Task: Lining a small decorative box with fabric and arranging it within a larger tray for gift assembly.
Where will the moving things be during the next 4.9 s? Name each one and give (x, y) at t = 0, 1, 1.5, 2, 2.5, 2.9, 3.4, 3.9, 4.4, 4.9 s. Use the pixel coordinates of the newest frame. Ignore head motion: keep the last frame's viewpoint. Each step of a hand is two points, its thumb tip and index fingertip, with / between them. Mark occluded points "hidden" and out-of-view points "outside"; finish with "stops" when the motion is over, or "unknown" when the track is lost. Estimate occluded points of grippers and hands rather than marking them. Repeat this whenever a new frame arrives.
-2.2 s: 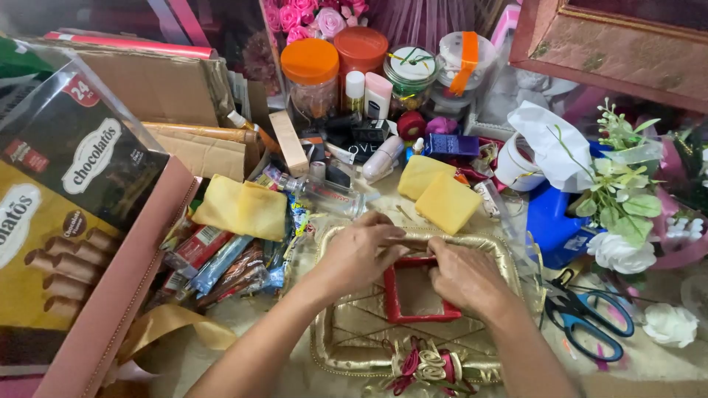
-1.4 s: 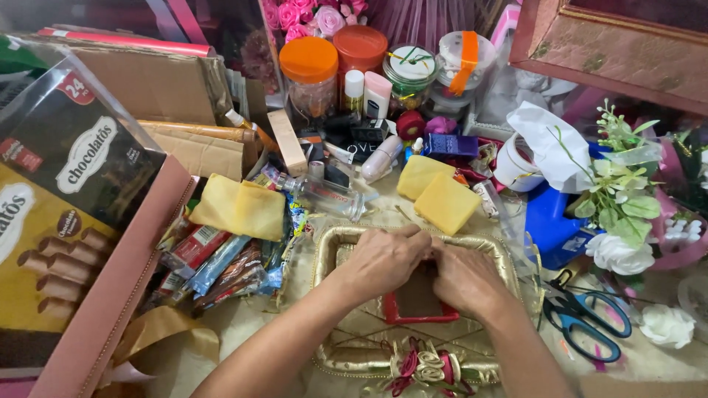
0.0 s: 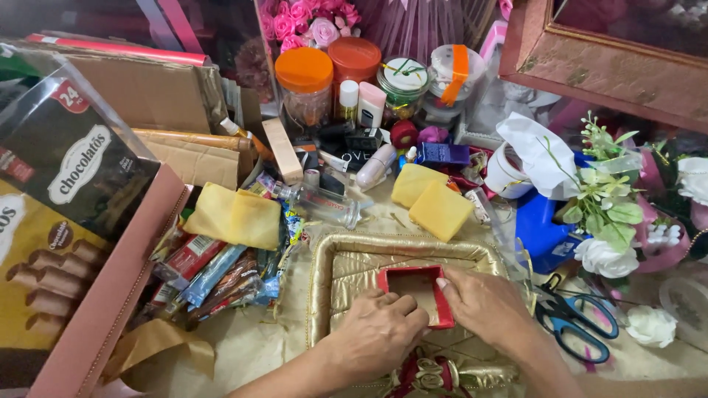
left hand: (427, 327)/(413, 324) (423, 326)/(409, 329) (427, 325)/(404, 330) (425, 319)/(404, 255) (396, 280)/(394, 253) (385, 283)/(369, 294) (399, 313)/(375, 316) (391, 297)/(367, 316) (367, 246)/(358, 266) (390, 301)/(374, 306)
right hand: (441, 281)/(440, 272) (431, 257)/(438, 268) (490, 254)/(484, 224) (440, 268)/(436, 270) (493, 254)/(493, 236) (432, 279)/(432, 252) (430, 280)/(426, 265) stops

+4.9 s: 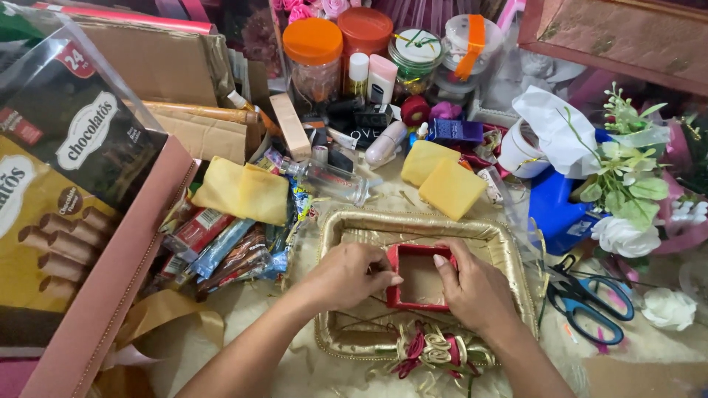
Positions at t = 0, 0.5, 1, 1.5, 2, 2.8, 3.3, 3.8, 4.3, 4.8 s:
left hand: (399, 280)/(383, 285) (396, 275)/(379, 285) (393, 320)/(393, 322) (400, 310)/(405, 298) (393, 278)/(399, 296) (406, 334)/(401, 337) (408, 293)/(385, 288) (395, 290)/(379, 300) (377, 290)/(358, 302) (380, 367)/(383, 360)

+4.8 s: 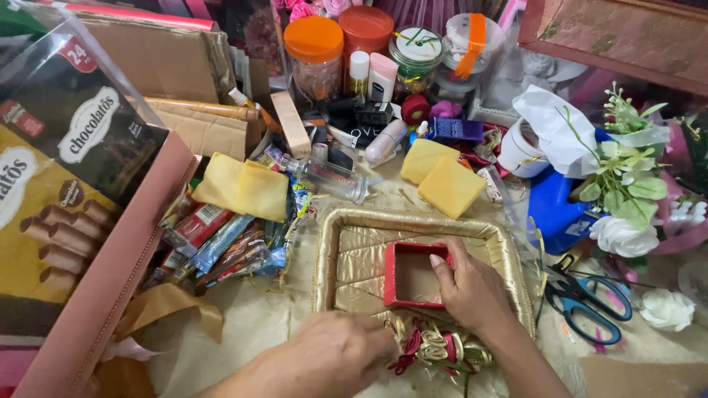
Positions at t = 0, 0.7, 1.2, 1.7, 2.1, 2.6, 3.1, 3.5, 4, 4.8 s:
left hand: (377, 362)/(381, 355) (391, 301)/(390, 298) (376, 265)/(372, 258) (405, 248)/(400, 244) (406, 245)/(405, 244) (428, 247)/(428, 236) (427, 242)/(429, 245) (424, 235)/(428, 238) (428, 239)/(432, 242) (300, 155)/(290, 142)
right hand: (435, 258)/(435, 248) (439, 256)/(436, 242) (506, 337)/(470, 325) (441, 251)/(432, 230) (430, 248)/(422, 243) (436, 265)/(439, 246) (443, 263)/(443, 249) (440, 261)/(442, 247) (441, 260)/(443, 247) (435, 259)/(447, 241)

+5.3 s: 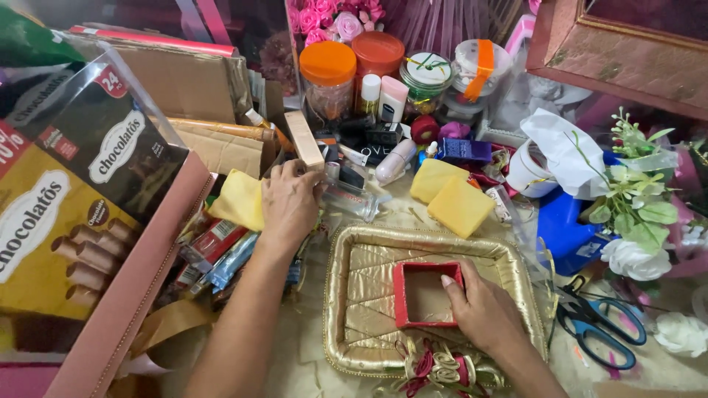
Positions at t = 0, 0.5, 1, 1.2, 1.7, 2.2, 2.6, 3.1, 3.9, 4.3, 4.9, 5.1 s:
small red square box: (429, 294) (431, 294) (430, 294) (429, 294) (432, 297) (432, 295) (432, 297) (429, 295) (461, 287) (462, 286) (461, 286) (469, 283)
clear glass perfume bottle: (345, 200) (345, 200) (345, 200) (345, 200) (352, 200) (352, 200) (351, 179) (360, 262) (385, 267) stops
left hand: (324, 184)/(325, 176) (322, 180)/(319, 181) (317, 181)/(319, 180) (326, 172)/(322, 175) (329, 190)/(298, 181) (337, 212)/(310, 189) (349, 186)/(325, 167) (361, 234)/(353, 214) (374, 252)/(363, 231) (369, 256)/(358, 231) (339, 215)/(336, 227) (338, 221)/(327, 228)
right hand: (446, 278)/(455, 270) (447, 278)/(453, 270) (446, 278)/(453, 270) (445, 278)/(452, 273) (446, 280)/(454, 279) (447, 279)/(454, 271) (448, 281)/(455, 273) (448, 279)/(454, 269) (482, 276)/(486, 268) (483, 273)/(489, 264) (483, 272)/(488, 266) (494, 274)/(496, 273)

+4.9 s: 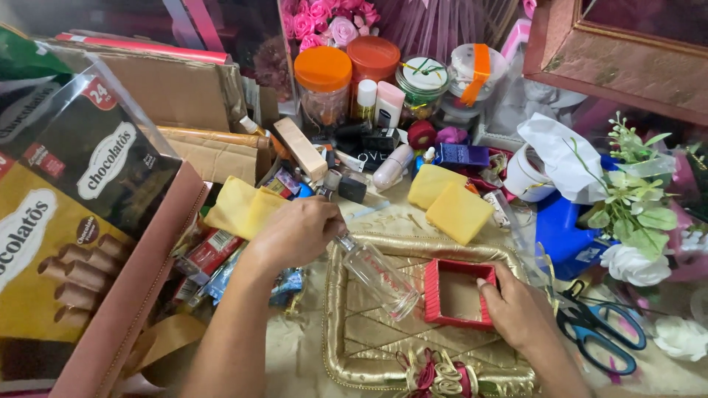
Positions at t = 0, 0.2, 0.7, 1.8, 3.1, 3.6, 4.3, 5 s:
small red square box: (460, 293) (468, 290) (439, 207) (454, 299) (433, 316) stops
clear glass perfume bottle: (379, 276) (378, 276) (375, 276) (367, 266) (334, 206) stops
yellow fabric squares: (451, 205) (451, 205) (451, 205) (451, 205) (432, 188) (431, 258) (447, 271) (429, 194)
left hand: (336, 224)/(332, 237) (334, 231)/(323, 237) (321, 218)/(318, 218) (340, 249)/(329, 229) (302, 197)/(283, 192) (383, 208)/(368, 198) (428, 287)/(415, 265) (424, 289)/(422, 258)
right hand: (482, 278)/(486, 271) (492, 280)/(495, 279) (462, 195)/(467, 190) (480, 282)/(472, 267) (446, 192)/(446, 184) (466, 251)/(444, 217) (468, 275)/(451, 261) (438, 200)/(444, 178)

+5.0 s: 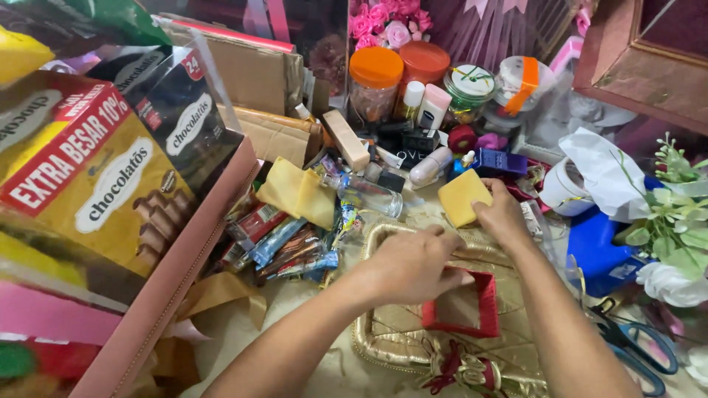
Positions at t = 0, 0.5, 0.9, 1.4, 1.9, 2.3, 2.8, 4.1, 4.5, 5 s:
yellow fabric squares: (465, 198) (500, 199) (537, 232) (563, 260) (491, 304) (508, 299) (482, 286) (485, 189) (454, 190) (467, 193)
stained yellow fabric pieces: (297, 192) (319, 198) (299, 192) (327, 175) (486, 261) (474, 251) (484, 267) (486, 189) (455, 190) (467, 193)
left hand: (462, 277)/(460, 251) (323, 193)/(301, 188) (283, 186)/(270, 183) (316, 173)/(308, 170) (472, 279)/(474, 265) (446, 240)/(462, 237) (492, 298)/(488, 267) (357, 247)/(353, 223) (364, 252)/(364, 233) (375, 262)/(377, 242)
right hand: (473, 204)/(481, 184) (519, 209)/(518, 189) (557, 244)/(558, 220) (586, 275)/(581, 255) (516, 300)/(504, 290) (548, 321)/(532, 303) (501, 295)/(490, 284) (498, 186)/(500, 181) (473, 192)/(471, 181) (501, 195)/(513, 170)

